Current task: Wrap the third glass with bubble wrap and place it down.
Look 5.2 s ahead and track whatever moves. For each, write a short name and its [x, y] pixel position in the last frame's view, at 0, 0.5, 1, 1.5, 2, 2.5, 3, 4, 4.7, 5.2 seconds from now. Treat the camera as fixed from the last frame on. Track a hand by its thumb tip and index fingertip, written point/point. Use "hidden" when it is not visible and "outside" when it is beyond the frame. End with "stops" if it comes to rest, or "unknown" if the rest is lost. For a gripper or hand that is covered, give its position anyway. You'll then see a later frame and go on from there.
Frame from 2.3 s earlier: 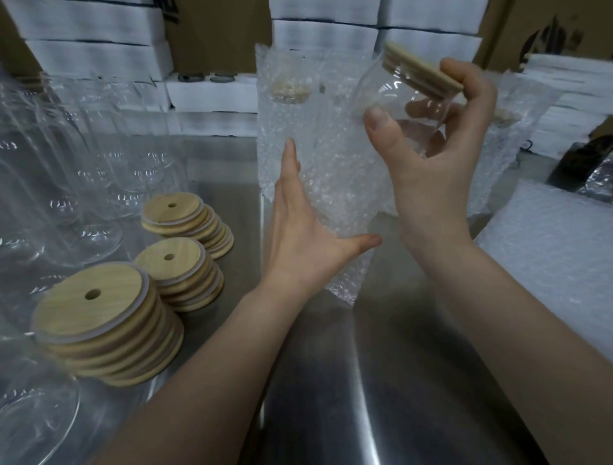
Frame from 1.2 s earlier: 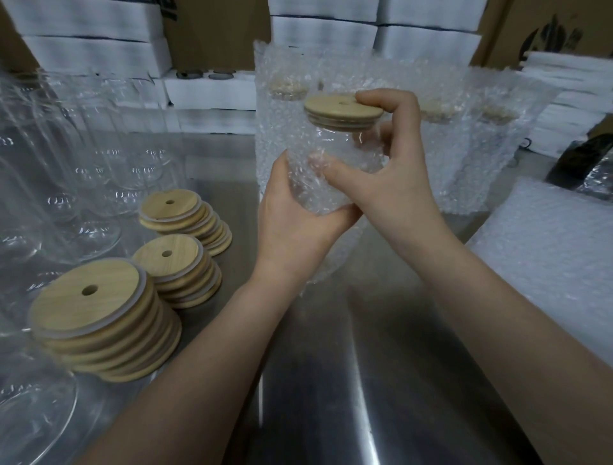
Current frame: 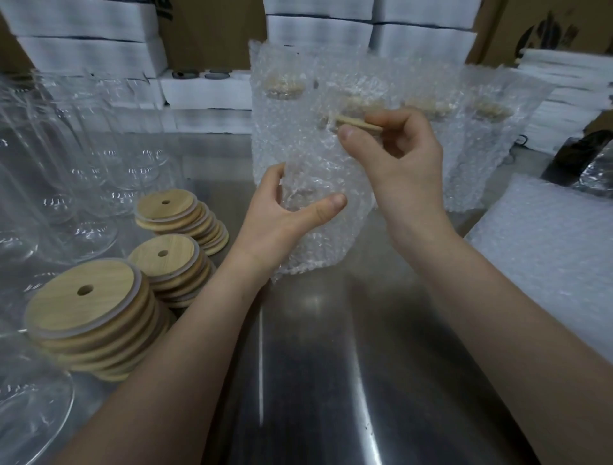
clear glass with wooden lid: [326, 190] [321, 192] [316, 192] [316, 192] [319, 193] [316, 191] [316, 192] [314, 193] [315, 193] [306, 193]
bubble wrap pouch: [324, 194] [321, 193] [316, 180] [317, 178] [321, 178] [318, 176] [317, 176] [315, 186] [314, 187] [306, 188]
left hand: [340, 200]/[313, 162] [332, 195]/[316, 167] [291, 170]/[299, 168] [321, 156]/[301, 153] [300, 264]/[289, 178] [301, 237]/[306, 168] [287, 126]/[280, 113] [267, 156]/[263, 144] [285, 148]/[277, 141] [324, 164]/[308, 140]
right hand: [341, 129]/[366, 123] [374, 122]/[352, 122] [393, 146]/[391, 107] [358, 144]/[355, 131] [371, 130]/[372, 123] [375, 127]/[377, 120] [363, 121]/[361, 109] [367, 152]/[378, 140] [361, 146]/[350, 145] [342, 140]/[315, 143]

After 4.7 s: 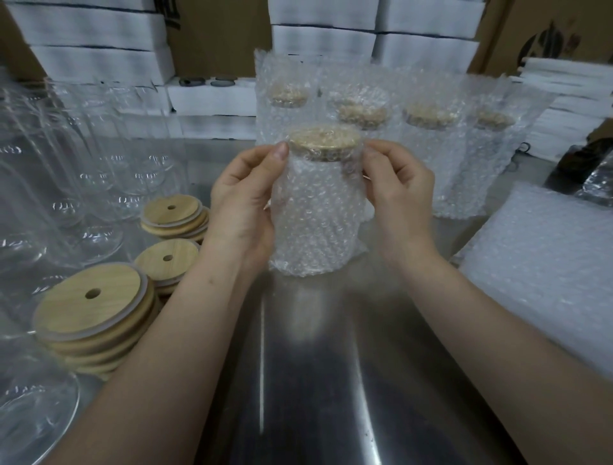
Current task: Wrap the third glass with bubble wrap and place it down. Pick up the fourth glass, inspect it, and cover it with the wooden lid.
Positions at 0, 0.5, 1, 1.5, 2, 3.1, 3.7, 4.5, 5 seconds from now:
clear glass with wooden lid: [317, 199] [309, 199] [303, 197] [294, 161] [299, 159] stops
bubble wrap pouch: [317, 194] [308, 194] [303, 194] [294, 155] [300, 151] [296, 145] stops
clear empty glass: [153, 128] [153, 128] [153, 128] [153, 128] [153, 128] hidden [152, 134] [226, 128] [304, 188]
left hand: [288, 155]/[281, 149] [327, 172]/[311, 148] [334, 156]/[305, 134] [319, 116]/[275, 95] [323, 114]/[278, 100] [177, 80]/[129, 48] [160, 124]/[135, 110] [254, 36]/[234, 71] [272, 90]/[254, 131]
right hand: [364, 154]/[352, 153] [344, 149]/[318, 151] [341, 141]/[323, 141] [333, 170]/[325, 153] [340, 189]/[333, 168] [319, 224]/[303, 209] [319, 227]/[302, 210] [320, 206]/[316, 187] [318, 198]/[302, 175]

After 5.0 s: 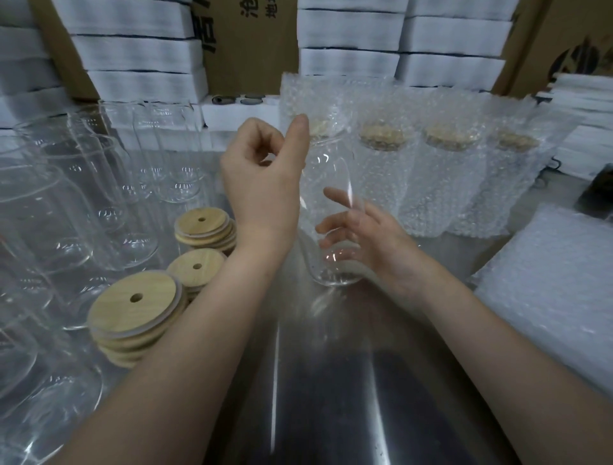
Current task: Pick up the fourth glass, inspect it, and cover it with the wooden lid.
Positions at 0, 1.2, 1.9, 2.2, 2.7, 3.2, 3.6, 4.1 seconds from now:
clear empty glass: [324, 209] [339, 199] [354, 195] [345, 202] [344, 206] [349, 212] [348, 202] [350, 203]
left hand: [298, 118]/[281, 155] [356, 206]/[312, 171] [340, 202]/[314, 168] [375, 212]/[317, 169] [356, 211]/[328, 179] [363, 219]/[323, 179] [335, 203]/[314, 170] [390, 194]/[329, 172]
right hand: [337, 216]/[323, 193] [374, 179]/[352, 183] [383, 167]/[352, 170] [355, 175]/[345, 181] [379, 172]/[350, 184] [376, 181]/[336, 187] [380, 167]/[349, 181] [372, 166]/[349, 178]

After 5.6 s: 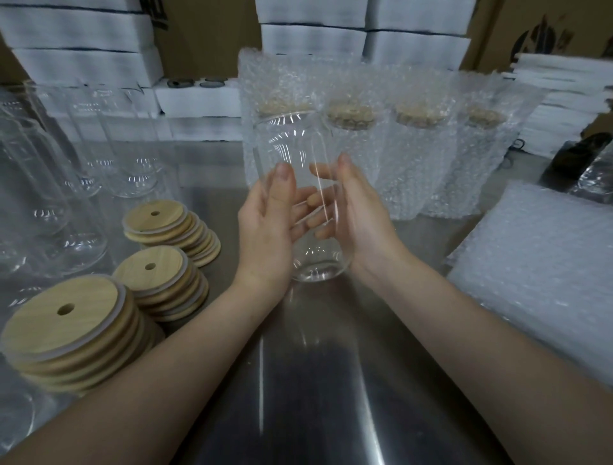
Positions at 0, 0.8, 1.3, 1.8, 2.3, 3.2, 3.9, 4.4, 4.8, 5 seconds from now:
clear empty glass: [304, 196] [308, 202] [305, 193] [301, 196] [296, 198] [296, 182] [300, 194] [273, 194] [253, 192] [258, 191]
left hand: [286, 163]/[297, 172] [287, 176]/[279, 142] [346, 219]/[289, 142] [308, 221]/[311, 158] [312, 220]/[301, 156] [322, 207]/[261, 156] [332, 221]/[287, 155] [315, 182]/[244, 159] [225, 153]/[252, 175] [220, 154]/[258, 178]
right hand: [338, 157]/[306, 172] [342, 139]/[322, 133] [325, 160]/[331, 139] [335, 163]/[347, 163] [346, 169]/[356, 149] [303, 186]/[311, 137] [343, 151]/[340, 156] [326, 178]/[320, 157] [281, 252]/[280, 173] [275, 254]/[279, 161]

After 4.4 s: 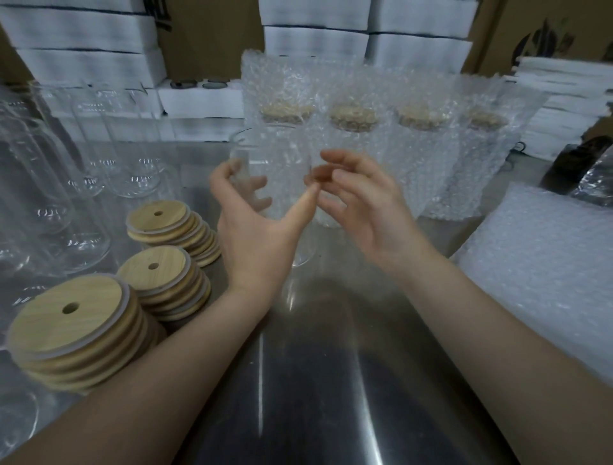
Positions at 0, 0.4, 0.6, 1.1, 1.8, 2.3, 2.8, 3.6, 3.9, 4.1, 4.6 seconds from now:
clear empty glass: [276, 195] [256, 193] [261, 192] [261, 185] [262, 189] [257, 189] [270, 196] [271, 203] [271, 201] [272, 200] [279, 182]
left hand: [318, 183]/[247, 160] [228, 154]/[254, 176] [223, 155]/[261, 179] [261, 155]/[276, 175] [230, 155]/[275, 178] [216, 159]/[272, 181] [231, 164]/[282, 178] [232, 175]/[281, 181] [233, 176]/[283, 183] [230, 176]/[279, 183] [310, 180]/[235, 147]
right hand: [328, 179]/[322, 159] [283, 252]/[283, 175] [278, 254]/[283, 162] [299, 192]/[299, 146] [307, 215]/[291, 157] [277, 233]/[280, 140] [245, 238]/[298, 159] [327, 171]/[313, 172] [340, 166]/[316, 169] [344, 173]/[322, 175] [350, 173]/[338, 159]

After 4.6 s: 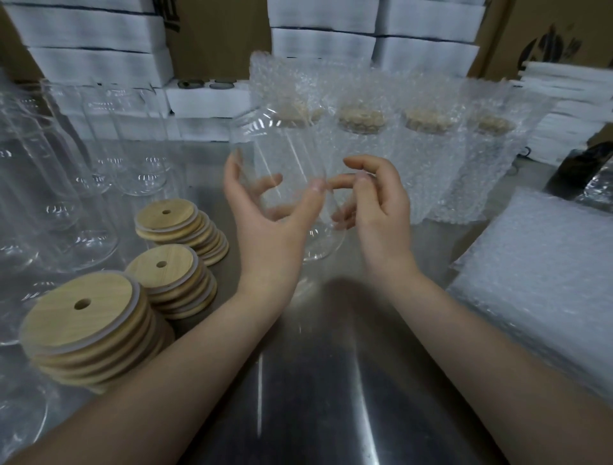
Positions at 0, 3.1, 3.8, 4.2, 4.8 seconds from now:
clear empty glass: [287, 182] [289, 197] [272, 192] stops
round wooden lid with hole: [167, 213] [363, 191] [358, 201] [355, 206] [336, 200]
left hand: [318, 181]/[244, 147] [313, 203]/[252, 160] [302, 205]/[233, 162] stops
right hand: [358, 174]/[346, 160] [389, 150]/[346, 178] [329, 189]/[344, 187] [361, 181]/[345, 191] [315, 222]/[333, 171]

